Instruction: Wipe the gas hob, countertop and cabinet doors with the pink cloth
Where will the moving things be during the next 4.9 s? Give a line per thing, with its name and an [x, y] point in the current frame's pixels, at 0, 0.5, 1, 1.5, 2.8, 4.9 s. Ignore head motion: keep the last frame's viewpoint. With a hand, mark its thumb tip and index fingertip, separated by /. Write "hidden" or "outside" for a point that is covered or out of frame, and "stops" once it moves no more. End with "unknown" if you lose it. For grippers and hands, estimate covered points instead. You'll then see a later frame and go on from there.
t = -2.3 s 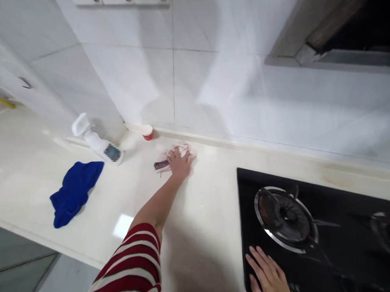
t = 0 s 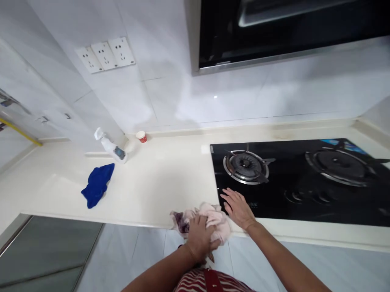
pink cloth: [202, 223] [231, 208] [228, 204] [259, 203] [277, 192] [366, 205]
left hand: [220, 244]/[215, 229] [210, 198]/[209, 192] [164, 197]/[164, 191] [165, 197]/[164, 192] unknown
right hand: [225, 202]/[220, 197] [263, 207]/[260, 199] [219, 199]/[217, 190] [238, 196]/[240, 193] [259, 196]/[259, 187] [355, 197]/[356, 193]

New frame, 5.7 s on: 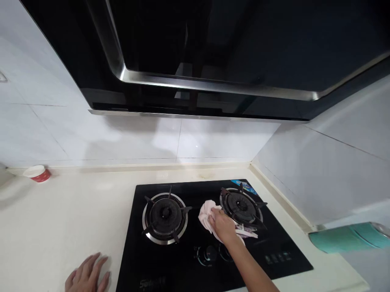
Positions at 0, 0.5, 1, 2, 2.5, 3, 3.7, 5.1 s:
pink cloth: [219, 221] [202, 195] [205, 204] [197, 236] [205, 227] [189, 253] outside outside
right hand: [213, 217]/[213, 211] [193, 192]/[197, 185] [200, 211]/[194, 203] [204, 240]/[199, 225] [205, 236]/[205, 221] [178, 279]/[181, 253] outside [215, 261]/[215, 243]

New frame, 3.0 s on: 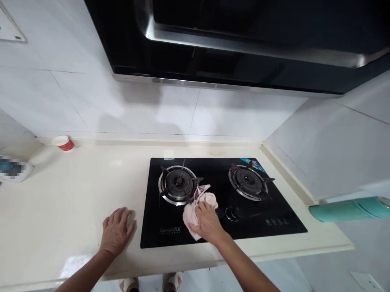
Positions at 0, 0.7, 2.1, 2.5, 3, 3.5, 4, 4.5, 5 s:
pink cloth: [199, 211] [272, 284] [229, 241] [237, 264] [285, 213] [244, 201] [215, 192] [188, 221] [156, 233]
right hand: [190, 228]/[191, 211] [273, 279]/[278, 288] [222, 217]/[222, 205] [237, 251]/[234, 241] [284, 208]/[285, 207] unknown

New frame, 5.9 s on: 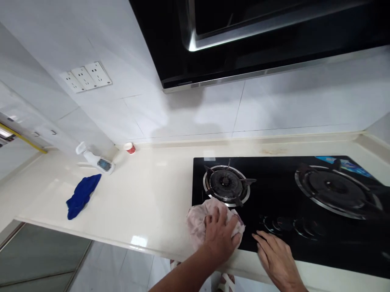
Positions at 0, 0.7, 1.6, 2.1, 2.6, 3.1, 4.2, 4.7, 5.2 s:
pink cloth: [212, 225] [152, 234] [182, 158] [187, 221] [185, 204] [218, 221] [177, 212] [215, 214] [171, 212]
left hand: [240, 237]/[236, 218] [164, 244]/[164, 224] [196, 157]/[192, 152] [191, 243]/[196, 237] [194, 218]/[201, 207] [235, 259]/[248, 233] [188, 219]/[194, 217] [240, 239]/[245, 216] [176, 223]/[186, 209]
right hand: [260, 248]/[253, 237] [248, 238]/[252, 232] [247, 235]/[251, 229] [247, 235]/[251, 228] [249, 234]/[251, 227] [256, 241]/[254, 231] [255, 237]/[253, 230] stops

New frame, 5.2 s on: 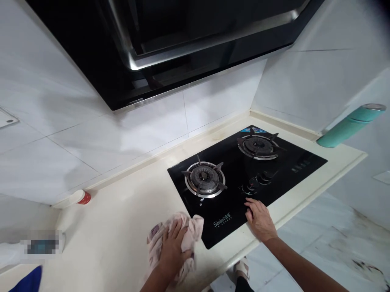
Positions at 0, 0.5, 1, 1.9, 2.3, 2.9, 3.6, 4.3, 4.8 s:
pink cloth: [174, 243] [158, 223] [169, 225] outside outside [287, 208] outside outside [188, 286]
left hand: [186, 251]/[187, 228] [152, 227]/[148, 209] [170, 230]/[162, 212] [254, 275]/[252, 266] [282, 285]/[277, 274] [139, 290]/[131, 280] [141, 291]/[133, 281] outside/[160, 284] outside/[154, 273]
right hand: [247, 209]/[244, 205] [248, 211]/[244, 205] [249, 212]/[245, 206] [258, 218]/[253, 210] outside/[265, 278] [268, 210]/[272, 209] outside outside [219, 282]/[222, 275]

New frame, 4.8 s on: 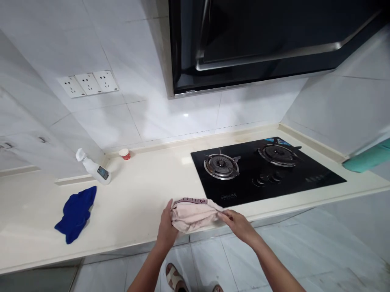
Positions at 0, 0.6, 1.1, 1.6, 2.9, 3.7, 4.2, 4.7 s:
pink cloth: [195, 214] [173, 219] [243, 202] hidden [191, 205] [183, 176] [182, 172] [195, 174]
left hand: [181, 220]/[173, 203] [154, 213]/[155, 208] [163, 214]/[165, 211] [164, 212]/[163, 209] [162, 216]/[164, 211] unknown
right hand: [219, 213]/[220, 218] [163, 234]/[166, 218] [239, 206]/[244, 204] unknown

